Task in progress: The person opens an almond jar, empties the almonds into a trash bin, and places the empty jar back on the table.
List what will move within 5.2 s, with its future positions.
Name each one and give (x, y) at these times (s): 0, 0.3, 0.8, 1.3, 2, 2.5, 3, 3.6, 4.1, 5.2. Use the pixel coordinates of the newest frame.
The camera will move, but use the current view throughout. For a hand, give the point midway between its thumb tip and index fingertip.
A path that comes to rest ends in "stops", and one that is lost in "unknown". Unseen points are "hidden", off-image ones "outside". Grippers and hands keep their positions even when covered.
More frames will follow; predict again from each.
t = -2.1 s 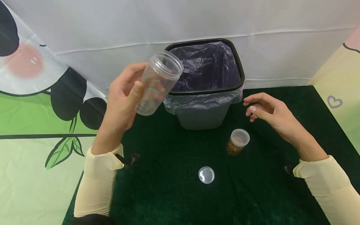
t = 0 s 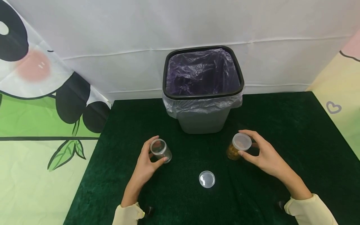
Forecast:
clear plastic almond jar: (238, 147) (236, 148) (230, 148) (220, 150) (211, 149) (208, 147) (206, 147) (204, 151) stops
round translucent jar lid: (242, 141) (241, 143) (240, 143) (233, 146) (221, 146) (219, 144) (218, 143) (218, 145) stops
left hand: (158, 146) (157, 144) (163, 143) (187, 147) (204, 149) (203, 148) (202, 147) (203, 151) (201, 155) (201, 151)
right hand: (233, 140) (232, 142) (231, 141) (225, 145) (214, 146) (211, 143) (211, 141) (209, 144) (205, 146) (209, 143)

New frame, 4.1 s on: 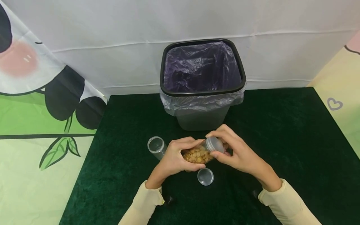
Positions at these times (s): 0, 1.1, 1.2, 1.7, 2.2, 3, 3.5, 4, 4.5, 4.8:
right hand: (204, 145) (208, 141) (208, 142) (209, 146) (208, 144) (208, 144) (209, 146) (209, 144) (210, 148) (212, 149)

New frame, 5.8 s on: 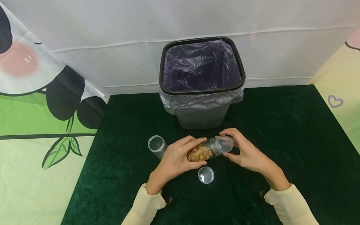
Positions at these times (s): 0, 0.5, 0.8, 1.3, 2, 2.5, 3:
clear plastic almond jar: (203, 151) (201, 152) (196, 148) (188, 136) (178, 94) (176, 62) (174, 58)
round translucent jar lid: (224, 144) (225, 148) (226, 150) stops
left hand: (201, 151) (201, 152) (196, 148) (187, 137) (177, 96) (174, 66) (172, 59)
right hand: (217, 144) (217, 149) (218, 151) (219, 148) (244, 90) (237, 66) (234, 68)

